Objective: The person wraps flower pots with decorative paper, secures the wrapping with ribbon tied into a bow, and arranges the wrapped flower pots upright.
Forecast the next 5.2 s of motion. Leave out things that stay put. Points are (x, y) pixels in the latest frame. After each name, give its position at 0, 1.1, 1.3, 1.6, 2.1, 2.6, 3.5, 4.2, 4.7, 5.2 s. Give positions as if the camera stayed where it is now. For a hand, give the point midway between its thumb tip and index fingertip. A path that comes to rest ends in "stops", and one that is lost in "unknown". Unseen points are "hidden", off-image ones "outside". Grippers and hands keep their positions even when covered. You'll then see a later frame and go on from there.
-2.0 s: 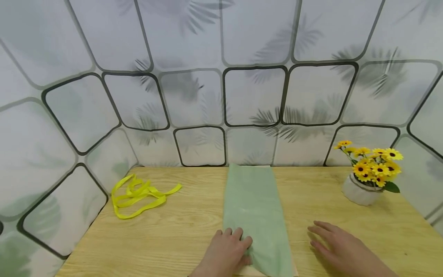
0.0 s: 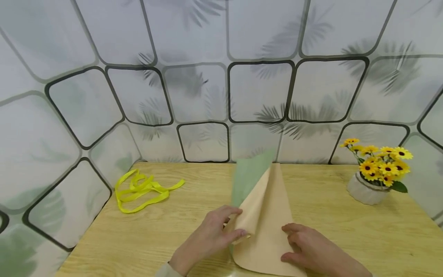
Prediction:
left hand: (245, 222) (216, 223) (212, 222) (206, 223) (205, 234) (208, 235) (221, 241) stops
right hand: (287, 258) (306, 258) (307, 258) (308, 258) (313, 258) (313, 257) (312, 239) (374, 196) (371, 186) (369, 176)

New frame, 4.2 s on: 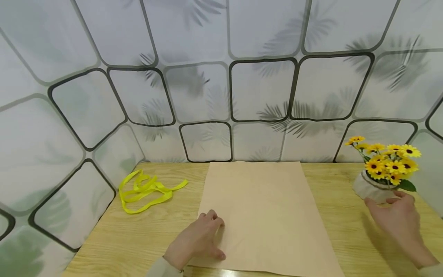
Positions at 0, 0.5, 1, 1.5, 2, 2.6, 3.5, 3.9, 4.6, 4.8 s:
white pot of yellow flowers: (381, 175) (381, 175) (380, 174) (379, 173) (371, 174) (349, 174) (321, 173) (305, 175) (289, 177) (286, 177)
left hand: (225, 241) (225, 241) (224, 242) (224, 243) (224, 242) (224, 237) (231, 224) (256, 201) (271, 192) (268, 191)
right hand: (381, 196) (377, 185) (375, 175) (375, 176) (369, 179) (350, 178) (318, 180) (302, 183) (284, 185) (284, 183)

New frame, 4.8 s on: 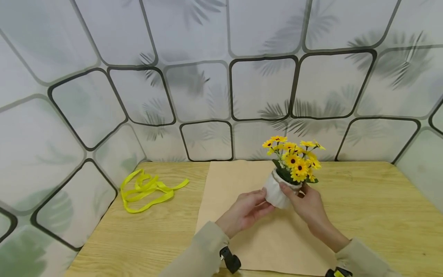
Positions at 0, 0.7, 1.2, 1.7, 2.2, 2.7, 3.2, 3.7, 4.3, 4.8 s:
white pot of yellow flowers: (287, 176) (275, 177) (272, 180) (270, 184) (270, 184) (270, 184) (278, 178) (282, 177) (287, 178) (290, 182)
left hand: (269, 190) (259, 189) (259, 193) (257, 195) (250, 201) (244, 220) (253, 195) (260, 185) (266, 179) (269, 178)
right hand: (286, 182) (278, 182) (275, 182) (275, 187) (273, 188) (270, 185) (277, 181) (279, 178) (284, 178) (285, 183)

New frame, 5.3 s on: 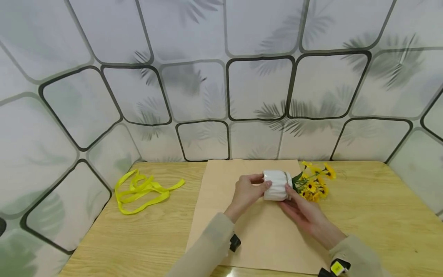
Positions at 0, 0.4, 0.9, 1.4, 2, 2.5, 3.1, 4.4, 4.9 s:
left hand: (269, 178) (269, 181) (270, 181) (269, 181) (269, 181) (234, 184) (202, 187) (206, 177) (207, 172)
right hand: (284, 189) (290, 197) (293, 188) (280, 184) (276, 188) (277, 188) (277, 188) (277, 188) (273, 188)

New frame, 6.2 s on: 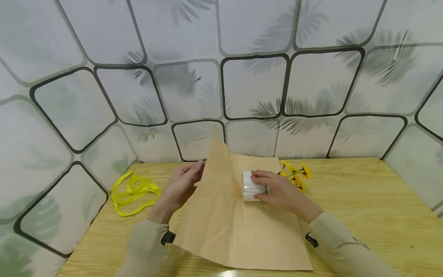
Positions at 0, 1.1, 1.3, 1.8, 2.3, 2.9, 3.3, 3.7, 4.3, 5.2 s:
green and beige wrapping paper: (237, 209) (250, 213) (250, 212) (254, 207) (265, 202) (265, 200) (266, 202) (266, 200) (268, 198) (271, 189)
white pot of yellow flowers: (267, 185) (266, 185) (266, 185) (268, 186) (277, 181) (288, 175) (290, 173) (293, 173) (292, 172) (288, 156)
left hand: (208, 165) (240, 180) (241, 180) (244, 174) (246, 174) (247, 173) (248, 175) (250, 178) stops

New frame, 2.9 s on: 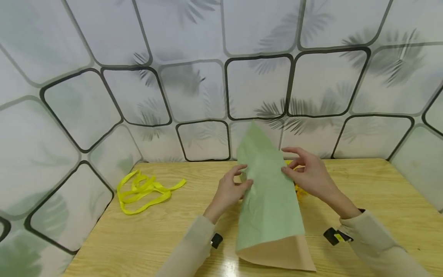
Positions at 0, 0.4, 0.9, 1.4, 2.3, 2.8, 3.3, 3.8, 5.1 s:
green and beige wrapping paper: (269, 200) (269, 202) (270, 200) (272, 198) (275, 189) (272, 184) (268, 177) stops
white pot of yellow flowers: (292, 175) (294, 173) (297, 174) (296, 172) (292, 156) (276, 150) (259, 147) (246, 148) (245, 149)
left hand: (250, 173) (252, 175) (254, 178) (255, 179) (254, 179) (251, 179) (250, 181) (242, 179) (209, 180)
right hand: (282, 160) (287, 176) (286, 185) (291, 187) (270, 227) (271, 208) (259, 192) (254, 189) (243, 191)

